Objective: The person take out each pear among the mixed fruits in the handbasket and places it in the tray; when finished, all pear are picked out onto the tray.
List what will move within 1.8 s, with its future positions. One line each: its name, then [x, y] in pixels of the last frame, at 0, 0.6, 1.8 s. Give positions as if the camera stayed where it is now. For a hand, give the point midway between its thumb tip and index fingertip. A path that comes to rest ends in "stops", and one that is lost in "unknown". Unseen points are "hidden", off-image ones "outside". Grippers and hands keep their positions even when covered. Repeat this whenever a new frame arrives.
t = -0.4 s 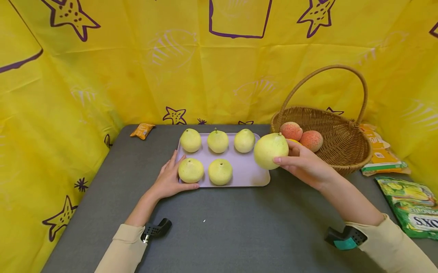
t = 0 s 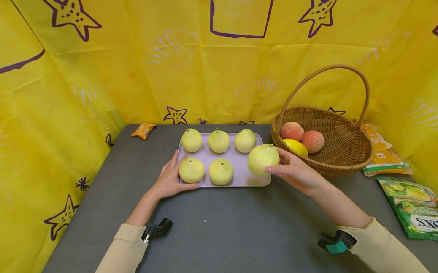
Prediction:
large pale yellow-green pear: [263, 160] [257, 168] [254, 171]
right hand: [262, 161] [256, 168] [252, 171]

